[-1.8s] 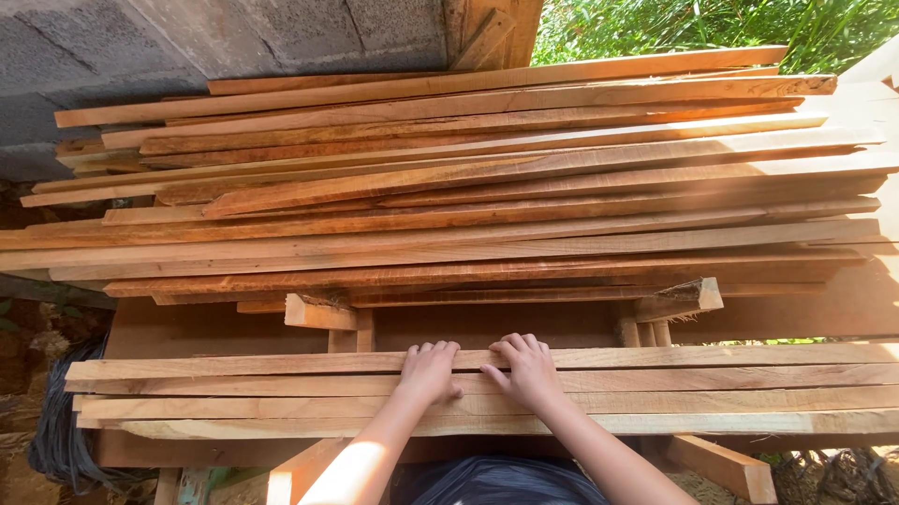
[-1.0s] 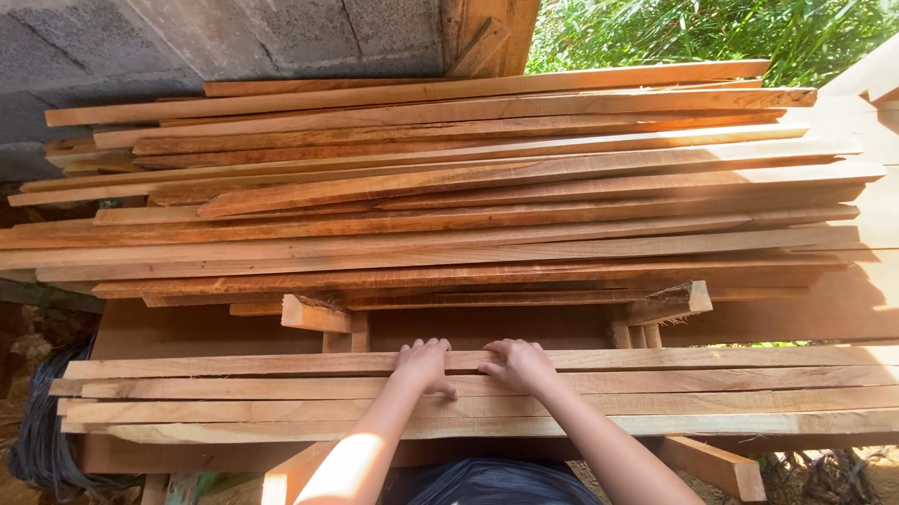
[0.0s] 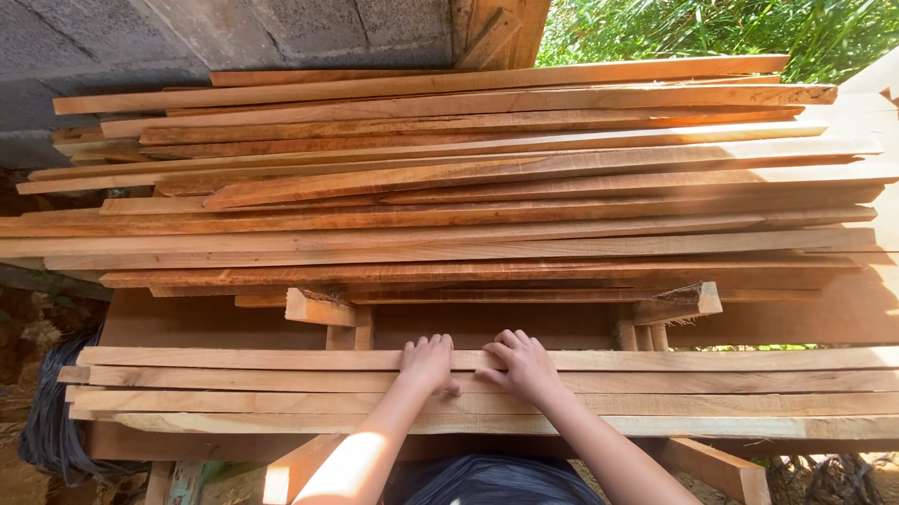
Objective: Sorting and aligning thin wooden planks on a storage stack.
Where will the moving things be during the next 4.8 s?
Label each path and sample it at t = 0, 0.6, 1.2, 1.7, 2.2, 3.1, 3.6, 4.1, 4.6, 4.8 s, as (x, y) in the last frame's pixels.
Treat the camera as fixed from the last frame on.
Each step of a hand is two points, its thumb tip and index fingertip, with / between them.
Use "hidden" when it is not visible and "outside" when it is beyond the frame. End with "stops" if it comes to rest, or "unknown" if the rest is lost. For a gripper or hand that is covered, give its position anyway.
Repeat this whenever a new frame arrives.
bundle of thin wooden planks: (485, 391) (488, 393) (488, 394) (481, 400) (490, 397) (489, 389) (508, 397) (499, 395) (493, 392) (498, 369)
left hand: (456, 392)/(445, 353) (485, 449)/(468, 359) (475, 442)/(465, 361) (455, 445)/(455, 391) (461, 436)/(462, 384) (519, 406)/(492, 345) (524, 389)/(504, 352) (409, 435)/(413, 472) (396, 406)/(406, 411) (399, 378)/(410, 384)
right hand: (482, 372)/(488, 349) (467, 345)/(502, 363) (465, 344)/(499, 367) (446, 359)/(476, 364) (444, 366)/(477, 364) (581, 423)/(564, 442) (599, 409)/(586, 411) (593, 404)/(582, 408) (590, 401)/(576, 408) (587, 372)/(576, 382)

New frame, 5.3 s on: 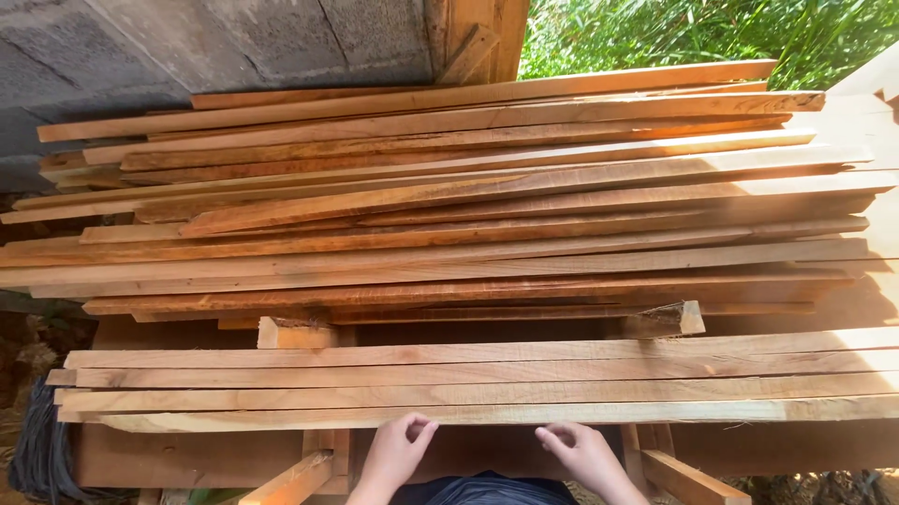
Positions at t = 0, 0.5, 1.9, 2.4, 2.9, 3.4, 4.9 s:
bundle of thin wooden planks: (485, 383) (488, 375) (450, 389) (488, 383) (502, 390) (573, 398) (580, 379)
left hand: (432, 427)/(430, 431) (444, 417)/(421, 358) (532, 409)/(486, 342) (642, 402)/(582, 344) (640, 400)/(578, 343) (718, 383)/(664, 351) (707, 364)/(651, 339)
right hand: (541, 435)/(544, 437) (507, 423)/(527, 352) (761, 386)/(784, 348) (764, 385)/(793, 348) (813, 354)/(812, 334) (889, 396)/(892, 378) (816, 364)/(791, 341)

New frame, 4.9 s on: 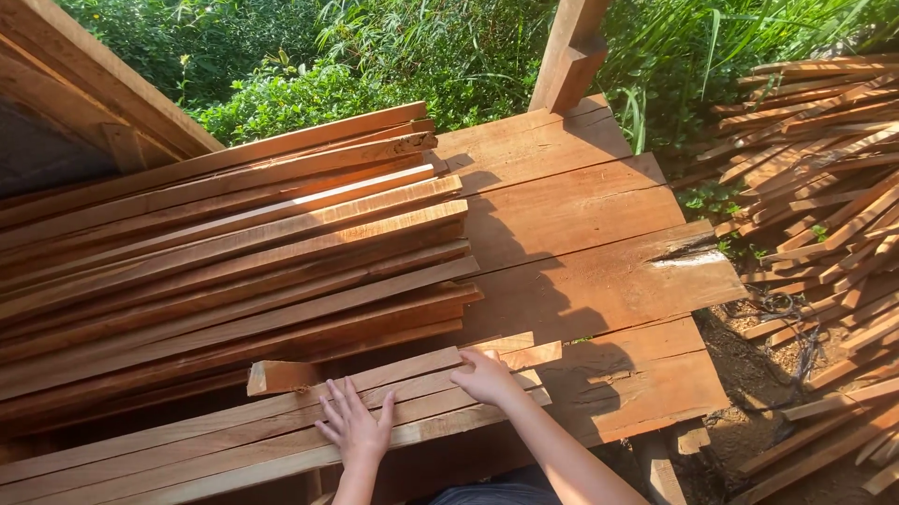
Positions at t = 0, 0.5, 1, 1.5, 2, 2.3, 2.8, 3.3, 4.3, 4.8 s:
left hand: (391, 393)/(344, 379) (392, 397)/(346, 378) (389, 397)/(347, 378) (387, 400)/(350, 378) (380, 403)/(341, 388) (365, 401)/(332, 391) (409, 445)/(379, 396) (395, 446)/(375, 396) (342, 438)/(372, 424) (325, 446)/(353, 427)
right hand: (456, 377)/(462, 353) (474, 390)/(486, 369) (527, 352)/(547, 331) (529, 350)/(540, 334) (509, 364)/(531, 334) (503, 359)/(519, 338) (516, 358)/(546, 357) (512, 349)/(544, 339) (378, 389)/(409, 364) (374, 398)/(396, 364)

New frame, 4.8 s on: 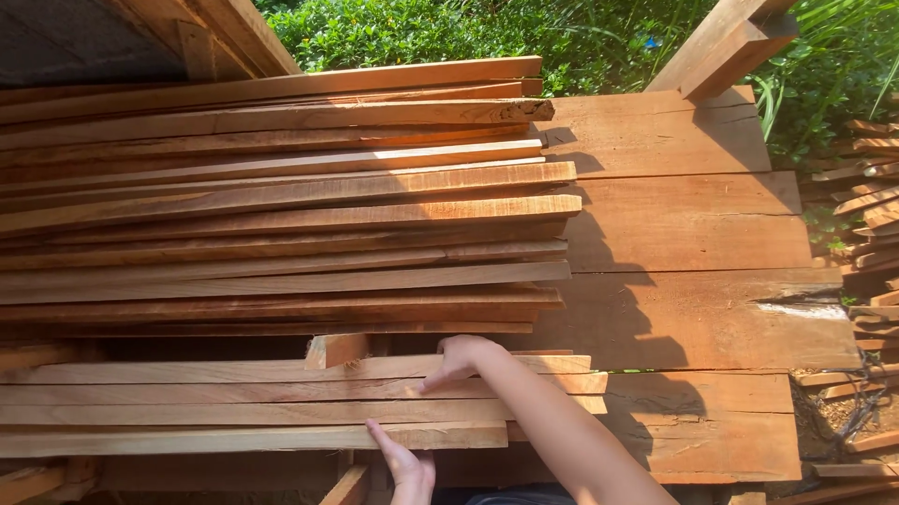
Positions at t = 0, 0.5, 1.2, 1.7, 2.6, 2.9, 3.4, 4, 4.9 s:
bundle of thin wooden planks: (218, 407) (227, 412) (219, 432) (221, 414) (217, 414) (217, 411) (232, 401) (217, 404) (200, 408)
left hand: (365, 427)/(391, 408) (433, 418)/(460, 405) (462, 449)/(437, 406) (448, 438)/(441, 383) (432, 440)/(398, 375) (435, 435)/(389, 372) (425, 435)/(393, 365) stops
right hand: (425, 393)/(447, 356) (492, 394)/(504, 358) (591, 411)/(600, 394) (536, 400)/(554, 391) (569, 367)/(588, 347) (545, 377)/(561, 353) (579, 408)/(606, 395) (601, 385)/(574, 378) (564, 406)/(553, 394)

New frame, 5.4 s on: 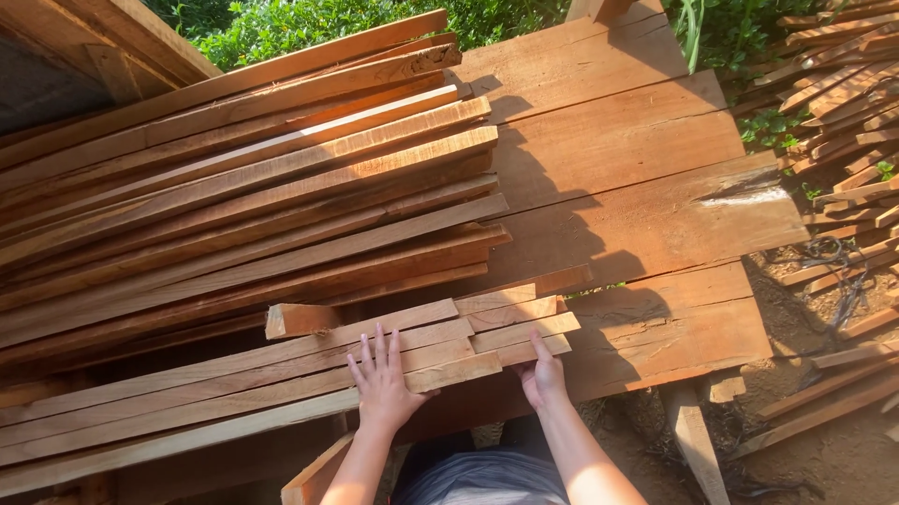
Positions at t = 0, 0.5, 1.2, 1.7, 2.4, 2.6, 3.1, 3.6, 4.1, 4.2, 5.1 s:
bundle of thin wooden planks: (190, 407) (217, 401) (210, 401) (220, 400) (221, 394) (223, 388) (224, 392) (224, 394) (235, 403) (236, 404) (254, 402)
left hand: (436, 396)/(391, 331) (457, 384)/(418, 319) (460, 388)/(423, 322) (460, 384)/(425, 321) (462, 382)/(439, 316) (462, 384)/(442, 315) (465, 384)/(445, 317) (463, 382)/(439, 317) (455, 383)/(422, 325) (449, 384)/(417, 328) (439, 385)/(403, 328)
right hand: (537, 334)/(527, 330) (626, 306)/(623, 310) (562, 298)/(571, 304) (561, 306)/(565, 310) (589, 287)/(585, 289) (591, 246)/(579, 252) (582, 265)/(563, 267) (625, 280)/(624, 281) (586, 318)/(597, 300) (576, 324)/(587, 305) (579, 328)/(572, 289)

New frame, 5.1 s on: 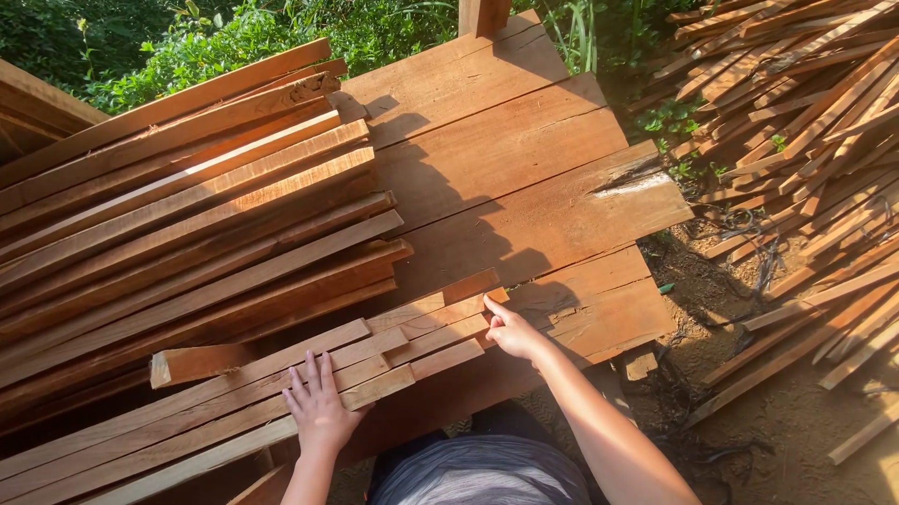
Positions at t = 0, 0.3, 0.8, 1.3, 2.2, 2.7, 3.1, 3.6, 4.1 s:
bundle of thin wooden planks: (148, 453) (141, 456) (138, 455) (130, 458) (120, 455) (118, 458) (113, 460) (112, 468) (127, 464)
left hand: (367, 408)/(322, 354) (369, 405)/(320, 353) (374, 409)/(322, 355) (376, 409)/(324, 356) (383, 397)/(328, 354) (384, 392)/(317, 347) (385, 388)/(319, 341) (385, 388)/(320, 342) (375, 393)/(321, 342)
right hand: (492, 335)/(486, 297) (496, 317)/(496, 318) (499, 316)/(496, 319) (512, 312)/(504, 312) (499, 272)/(499, 278) (499, 265)/(499, 273) (520, 266)/(495, 279) (491, 265)/(493, 274) (494, 351)/(484, 347)

